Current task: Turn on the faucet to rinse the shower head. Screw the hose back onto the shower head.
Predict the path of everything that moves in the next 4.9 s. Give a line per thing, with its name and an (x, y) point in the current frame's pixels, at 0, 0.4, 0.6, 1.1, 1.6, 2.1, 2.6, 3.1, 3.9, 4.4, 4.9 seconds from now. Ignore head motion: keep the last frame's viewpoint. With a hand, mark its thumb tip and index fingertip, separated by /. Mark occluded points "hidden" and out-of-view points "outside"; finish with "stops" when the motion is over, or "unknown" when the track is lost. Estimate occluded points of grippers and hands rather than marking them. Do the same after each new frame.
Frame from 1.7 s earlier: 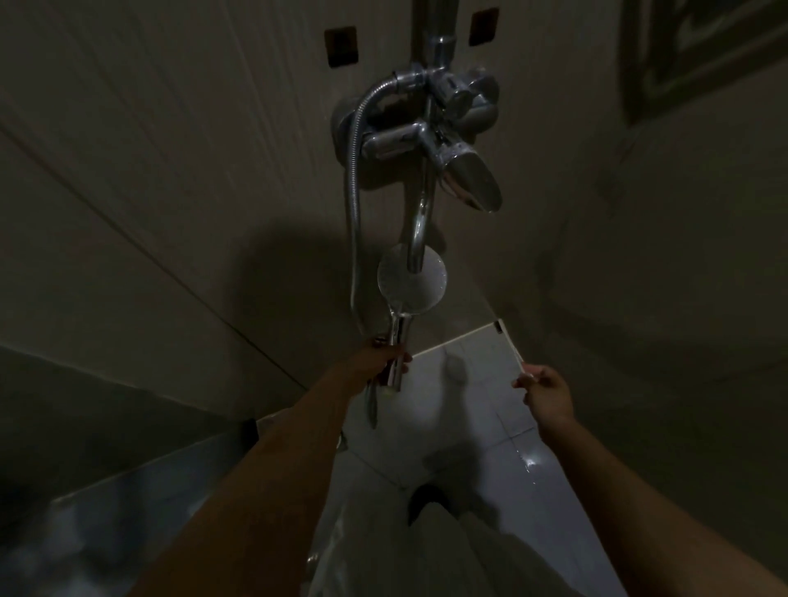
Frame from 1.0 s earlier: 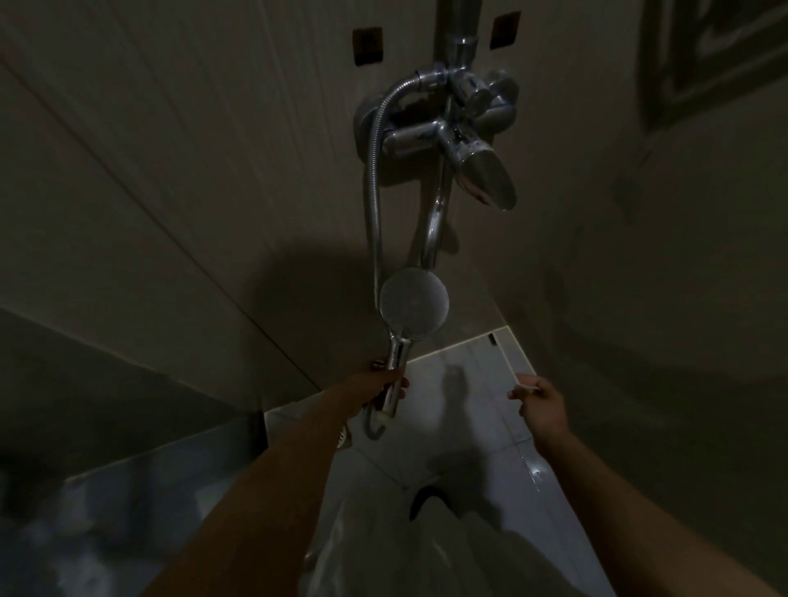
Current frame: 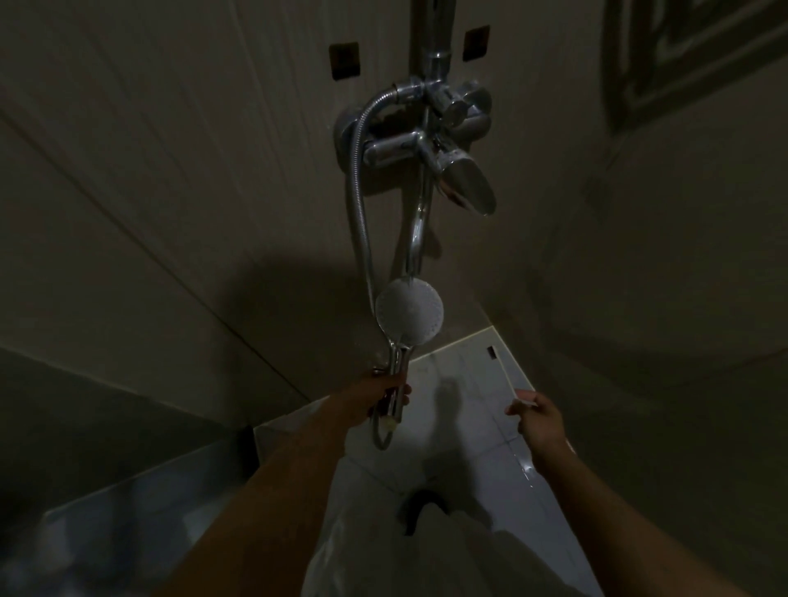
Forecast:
round chrome shower head: (408, 320) (405, 294) (416, 301) (397, 307) (430, 306) (421, 308) (417, 303) (420, 322) (513, 311) (573, 370) outside
white toothbrush with black bristles: (508, 380) (509, 370) (511, 364) (509, 352) (511, 253) (508, 211) (496, 202) (505, 238) (592, 304) (649, 485) outside
flexible metal shower hose: (368, 281) (356, 286) (346, 294) (361, 285) (356, 287) (360, 296) (357, 296) (360, 303) (357, 328) (330, 409) outside
left hand: (404, 376)/(407, 384) (400, 354)/(407, 361) (408, 359)/(413, 367) (394, 363)/(401, 371) (422, 361)/(427, 368) (417, 361)/(422, 369) (413, 356)/(418, 363) (416, 370)/(413, 370) (497, 376)/(485, 360) (519, 464)/(502, 464) outside
right hand: (517, 406)/(509, 401) (519, 399)/(510, 394) (518, 396)/(512, 392) (516, 381)/(505, 376) (510, 272)/(497, 268) (498, 219)/(487, 218) (487, 210)/(478, 209) (497, 243)/(489, 238) (578, 309)/(575, 302) (621, 487)/(620, 479) outside

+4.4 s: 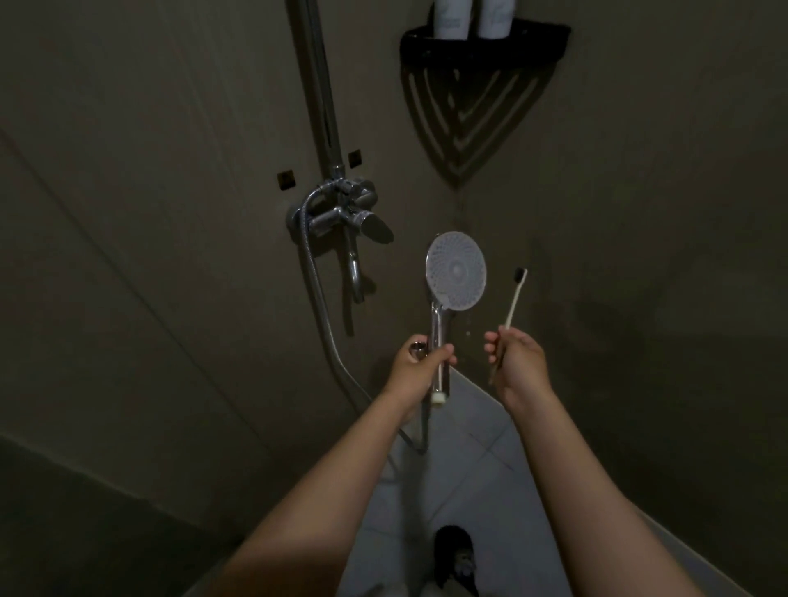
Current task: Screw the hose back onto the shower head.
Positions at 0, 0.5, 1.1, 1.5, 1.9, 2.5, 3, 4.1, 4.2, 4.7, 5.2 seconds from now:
round chrome shower head: (453, 283) (617, 327) outside outside outside hidden hidden hidden hidden hidden hidden
white toothbrush with black bristles: (508, 322) (605, 416) outside outside outside outside outside outside outside outside outside
flexible metal shower hose: (335, 359) (320, 417) (447, 543) outside (423, 559) outside outside outside outside outside outside
left hand: (451, 348)/(442, 350) (569, 448)/(582, 439) outside outside outside outside outside outside outside outside outside
right hand: (500, 332)/(495, 326) (589, 443)/(592, 412) outside outside outside outside outside outside outside outside outside

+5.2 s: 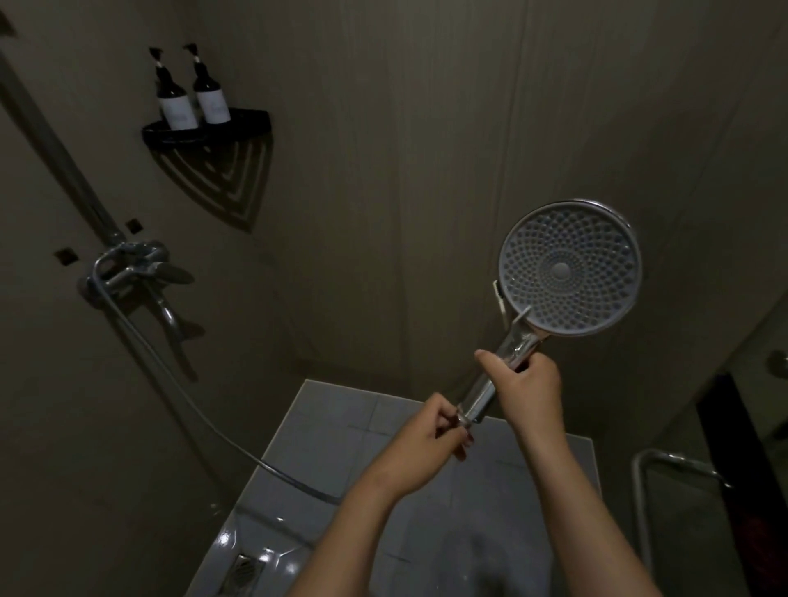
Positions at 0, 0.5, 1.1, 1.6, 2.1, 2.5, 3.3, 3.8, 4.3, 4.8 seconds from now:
round chrome shower head: (559, 284) (572, 289) (577, 286) (556, 267) (539, 253) (531, 261) (570, 273) (595, 290) (608, 298) (625, 300)
white toothbrush with black bristles: (505, 320) (506, 320) (509, 321) (503, 308) hidden hidden (515, 308) (524, 323) (526, 335) (534, 332)
flexible metal shower hose: (214, 428) (217, 432) (220, 434) (225, 432) (220, 426) (222, 441) (222, 427) (222, 449) (223, 428) (218, 450)
left hand: (467, 429)/(459, 424) (468, 435)/(448, 419) (474, 434)/(454, 419) (485, 440)/(453, 419) (481, 436)/(466, 413) (488, 437)/(474, 409) (476, 431)/(473, 417) (480, 431)/(462, 414) (463, 414)/(476, 423) (464, 410)/(477, 412)
right hand: (478, 349)/(491, 366) (480, 349)/(489, 362) (482, 346)/(500, 365) (479, 339)/(493, 361) (476, 336)/(485, 360) (473, 339)/(484, 371) (487, 343)/(497, 362) (494, 343)/(509, 358) (497, 350)/(509, 356) (503, 344)/(514, 354)

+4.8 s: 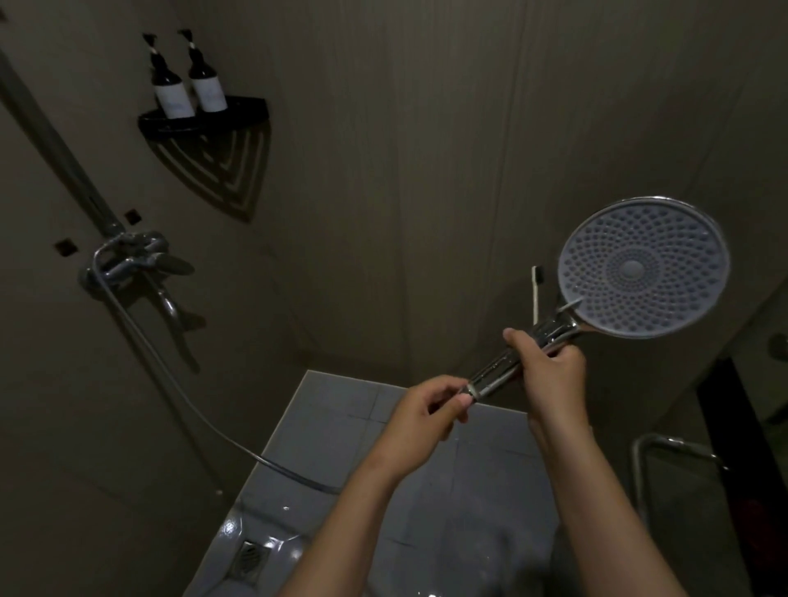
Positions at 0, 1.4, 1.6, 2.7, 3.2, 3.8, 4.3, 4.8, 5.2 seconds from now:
round chrome shower head: (627, 283) (556, 224) (553, 220) (535, 219) (541, 227) (553, 222) (532, 236) (550, 245) (553, 247)
white toothbrush with black bristles: (536, 316) (500, 278) (500, 272) (488, 272) (491, 278) (503, 275) hidden hidden hidden
flexible metal shower hose: (222, 434) (230, 421) (227, 420) (226, 414) (232, 423) (236, 414) (240, 421) (243, 414) (240, 425)
left hand: (466, 394)/(478, 396) (483, 405)/(460, 392) (475, 403)/(463, 388) (469, 409)/(463, 387) (482, 399)/(481, 397) (486, 408)/(473, 402) (484, 402)/(486, 392) (478, 412)/(462, 404) (479, 417)/(476, 401)
right hand: (505, 329)/(515, 340) (477, 311)/(489, 337) (476, 307)/(487, 328) (471, 312)/(491, 329) (470, 317)/(483, 327) (480, 314)/(491, 343) (471, 326)/(485, 332) (476, 325)/(486, 355) (488, 329)/(492, 356)

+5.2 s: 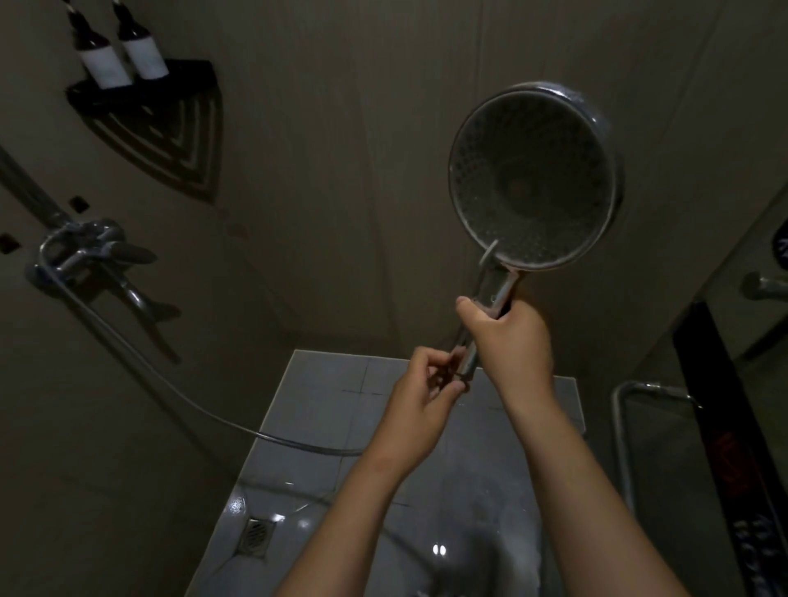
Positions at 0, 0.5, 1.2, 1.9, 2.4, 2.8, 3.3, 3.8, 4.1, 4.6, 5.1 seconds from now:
round chrome shower head: (524, 201) (508, 212) (519, 212) (523, 214) (544, 207) (584, 229) (602, 240) (617, 249) (588, 233) (615, 232) (573, 221)
white toothbrush with black bristles: hidden hidden hidden hidden (490, 253) (502, 280) (511, 286) (522, 288) (506, 290) (529, 285) (489, 287)
flexible metal shower hose: (212, 416) (213, 413) (207, 421) (209, 419) (206, 416) (203, 416) (200, 415) (212, 420) (223, 424) (212, 446) (231, 405)
left hand: (460, 383)/(456, 367) (473, 392)/(458, 387) (454, 396)/(438, 380) (473, 389)/(452, 387) (463, 395)/(454, 374) (454, 383)/(450, 371) (450, 378)/(461, 382) (455, 378)/(446, 361) (459, 378)/(477, 397) (478, 379)/(464, 376) (467, 386)/(484, 411)
right hand: (463, 294)/(468, 321) (448, 303)/(455, 335) (454, 300)/(466, 328) (453, 298)/(464, 321) (464, 297)/(477, 318) (472, 297)/(487, 312) (482, 299)/(496, 306) (490, 299)/(506, 306) (480, 302)/(497, 309) (497, 297)/(512, 305) (471, 299)/(493, 306)

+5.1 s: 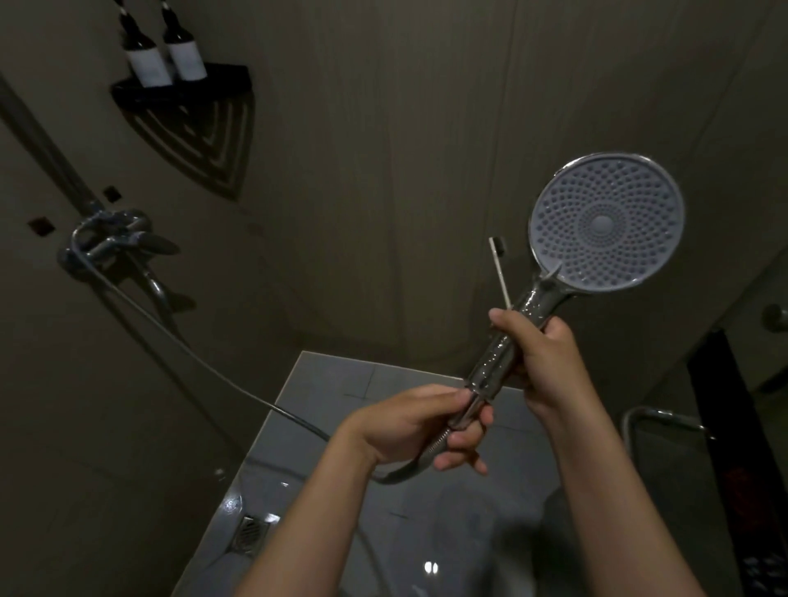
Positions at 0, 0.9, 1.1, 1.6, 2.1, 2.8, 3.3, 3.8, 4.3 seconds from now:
round chrome shower head: (595, 240) (626, 231) (633, 226) (645, 220) (648, 215) (641, 224) (657, 243) (639, 250) (577, 250)
white toothbrush with black bristles: (506, 299) (517, 289) (527, 289) (532, 287) (528, 282) (539, 288) (545, 289) (535, 294) (489, 295)
flexible metal shower hose: (249, 394) (245, 396) (236, 404) (220, 423) (234, 404) (230, 408) (234, 404) (222, 410) (206, 403)
left hand: (480, 394)/(495, 421) (490, 395)/(505, 423) (500, 392)/(492, 411) (510, 391)/(495, 404) (513, 401)/(504, 414) (511, 387)/(490, 395) (496, 388)/(473, 374) (458, 406)/(444, 379) (432, 400)/(425, 382)
right hand: (488, 310)/(509, 318) (501, 304)/(519, 313) (506, 301)/(523, 305) (508, 298)/(526, 305) (514, 295)/(529, 303) (513, 290)/(532, 302) (513, 292)/(531, 310) (502, 298)/(523, 321) (457, 306)/(484, 334)

